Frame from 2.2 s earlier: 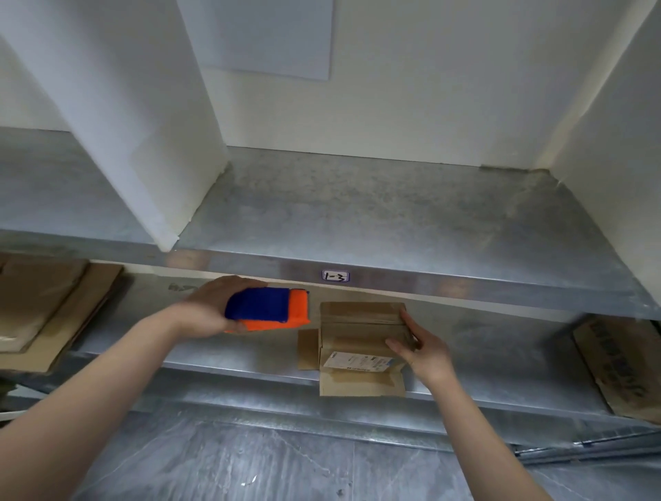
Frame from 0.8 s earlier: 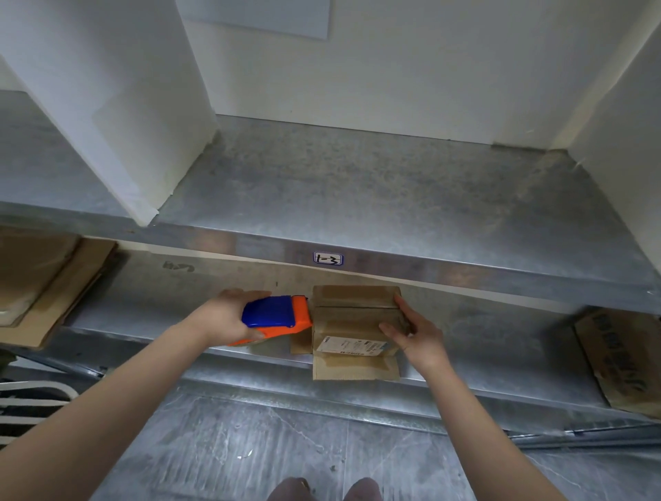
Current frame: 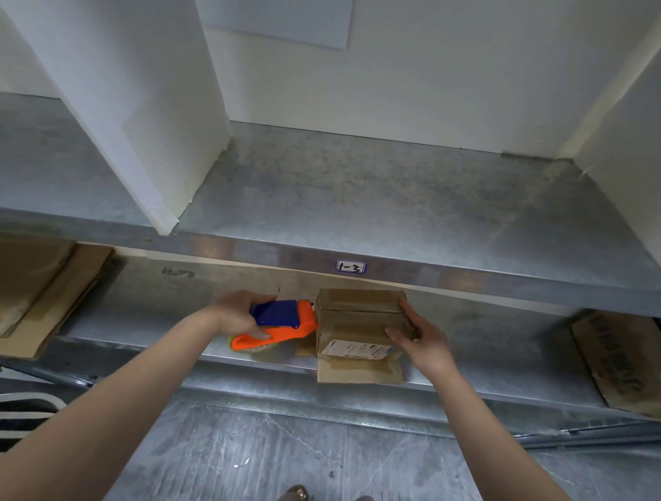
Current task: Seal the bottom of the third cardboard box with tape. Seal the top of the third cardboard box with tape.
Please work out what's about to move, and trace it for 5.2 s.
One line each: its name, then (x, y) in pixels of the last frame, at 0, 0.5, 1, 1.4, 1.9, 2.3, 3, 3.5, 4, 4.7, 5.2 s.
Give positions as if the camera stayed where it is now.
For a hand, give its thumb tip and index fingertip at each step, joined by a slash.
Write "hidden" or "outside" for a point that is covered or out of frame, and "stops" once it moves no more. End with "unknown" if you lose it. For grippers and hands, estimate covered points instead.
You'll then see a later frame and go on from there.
blue and orange tape dispenser: (275, 321) (254, 317) (244, 318) (244, 318) (244, 318) (244, 318) (244, 318) (244, 318) (243, 318) (239, 320) (221, 314)
small brown cardboard box: (359, 333) (359, 332) (363, 331) (358, 334) (355, 330) (357, 333) (350, 322) stops
left hand: (271, 335)/(276, 295) (249, 329)/(257, 296) (351, 330)/(352, 296) (362, 337)/(357, 311) (347, 331)/(320, 290) (341, 326)/(341, 300) (347, 355)/(340, 317) (284, 356)/(285, 324) (236, 332)/(244, 288) (226, 328)/(237, 310) (204, 324)/(219, 295)
right hand: (386, 328)/(399, 299) (387, 327)/(401, 298) (391, 325)/(398, 298) (369, 334)/(371, 308) (368, 329)/(393, 304) (378, 326)/(374, 304) (355, 348)/(371, 311) (325, 350)/(326, 321) (274, 341)/(284, 316) (282, 340)/(293, 316) (276, 331)/(280, 317)

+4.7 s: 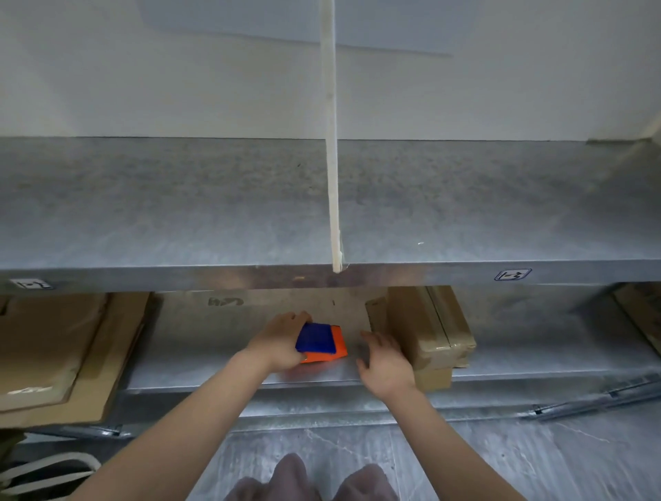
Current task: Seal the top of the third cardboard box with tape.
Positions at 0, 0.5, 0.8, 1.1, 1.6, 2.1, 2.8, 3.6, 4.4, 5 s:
blue and orange tape dispenser: (316, 341) (304, 339) (338, 307) (387, 300) (458, 324) (460, 328) (450, 325) (457, 338) (391, 365) (391, 361)
left hand: (305, 352)/(311, 332) (289, 351)/(298, 320) (318, 314)/(334, 285) (370, 311)/(379, 281) (438, 341)/(443, 300) (442, 351)/(444, 304) (432, 345)/(435, 300) (437, 362)/(436, 311) (385, 386)/(378, 338) (384, 377)/(379, 328)
right hand: (360, 355)/(362, 328) (356, 347)/(353, 331) (391, 308)/(381, 298) (433, 304)/(419, 302) (497, 321)/(483, 323) (495, 321)/(489, 326) (493, 321)/(482, 324) (509, 325)/(503, 329) (480, 341)/(483, 347) (462, 346)/(450, 314)

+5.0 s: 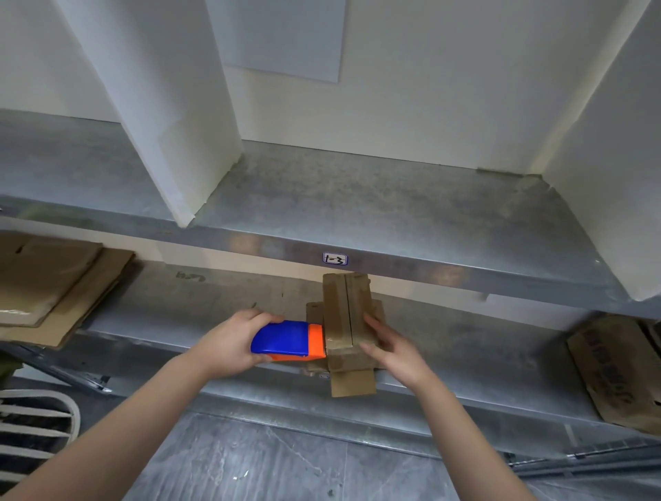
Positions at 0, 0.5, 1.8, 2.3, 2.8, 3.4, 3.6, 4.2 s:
blue and orange tape dispenser: (286, 341) (259, 338) (273, 339) (272, 340) (264, 337) stops
left hand: (276, 353)/(285, 311) (246, 363)/(259, 319) (260, 349)/(277, 318) (262, 345)/(278, 317) (344, 358)/(348, 325) (338, 355)/(328, 318) (340, 341)/(335, 311) (327, 335)/(346, 313)
right hand: (359, 343)/(361, 315) (355, 337)/(362, 308) (357, 340)/(364, 314) (355, 337)/(363, 311) (358, 342)/(365, 318) (358, 357)/(360, 331) (361, 349)/(363, 331) (378, 345)/(369, 324)

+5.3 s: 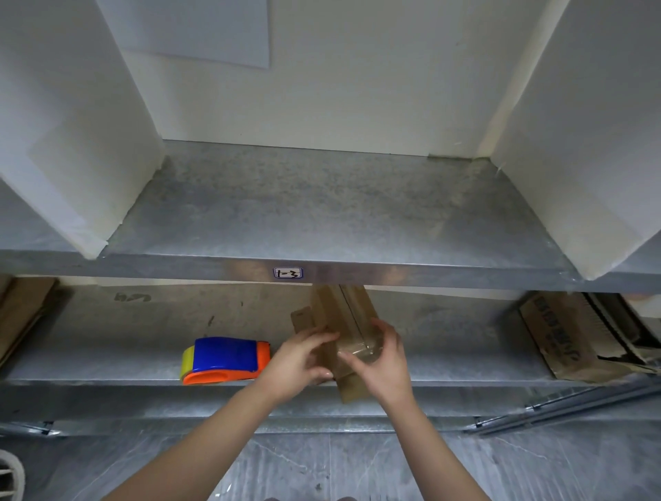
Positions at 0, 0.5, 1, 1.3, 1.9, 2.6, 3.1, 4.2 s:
blue and orange tape dispenser: (225, 359) (225, 359) (225, 359) (225, 359) (225, 359) (225, 359) (222, 363) (221, 376)
small brown cardboard box: (344, 331) (353, 344) (354, 349) (342, 339) (329, 327) (320, 324) stops
left hand: (331, 372)/(340, 330) (325, 333)/(321, 303) (330, 369)/(333, 316) (332, 378)/(311, 321) (319, 359)/(313, 328) (231, 386)/(239, 350) (210, 397)/(216, 347) (212, 389)/(226, 351)
right hand: (340, 353)/(369, 323) (380, 361)/(379, 323) (376, 339)/(399, 323) (361, 336)/(381, 314) (335, 365)/(355, 318) (266, 383)/(266, 349) (256, 383)/(262, 348) (272, 361)/(272, 341)

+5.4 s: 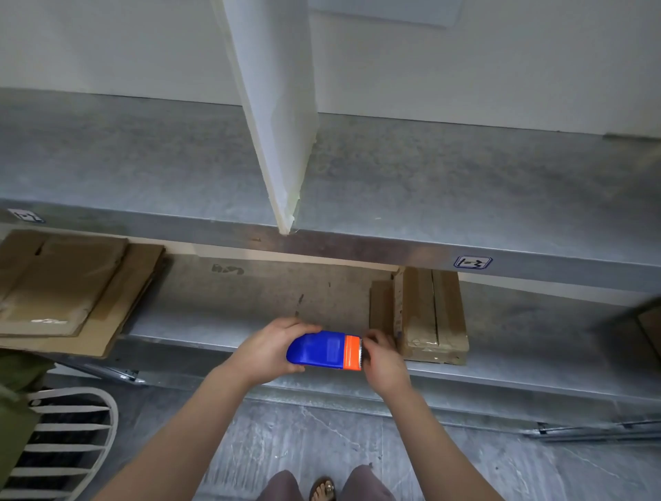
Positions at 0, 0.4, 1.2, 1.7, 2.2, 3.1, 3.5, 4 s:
blue and orange tape dispenser: (322, 350) (322, 346) (301, 327) (334, 336) (356, 360) (421, 362) (405, 344) (402, 340)
left hand: (305, 365)/(320, 326) (307, 364)/(318, 323) (278, 341)/(299, 306) (313, 334)/(336, 304) (323, 362)/(353, 323) (392, 387)/(418, 322) (369, 359)/(400, 303) (365, 351)/(397, 298)
right hand: (366, 358)/(359, 343) (365, 360)/(360, 342) (348, 346)/(349, 329) (354, 346)/(346, 315) (391, 369)/(381, 358) (458, 341)/(456, 348) (466, 314)/(472, 326) (475, 332)/(480, 342)

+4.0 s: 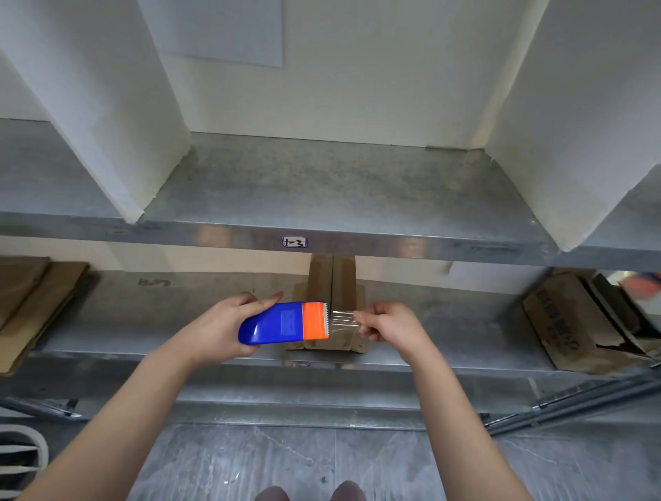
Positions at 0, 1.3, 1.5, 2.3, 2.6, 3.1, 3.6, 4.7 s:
blue and orange tape dispenser: (283, 323) (259, 318) (261, 316) (259, 324) (252, 341) (246, 325) (223, 322) (249, 328)
small brown cardboard box: (332, 300) (332, 300) (332, 300) (324, 298) (320, 306) stops
left hand: (257, 338)/(282, 288) (237, 331)/(258, 285) (240, 329)/(261, 285) (247, 340)/(259, 292) (239, 355)/(252, 306) (228, 341)/(246, 294) (206, 342)/(227, 296) (226, 340)/(251, 305)
right hand: (354, 315)/(359, 323) (359, 314)/(360, 320) (356, 312)/(353, 309) (331, 321)/(341, 292) (327, 337)/(330, 308) (317, 328)/(327, 300) stops

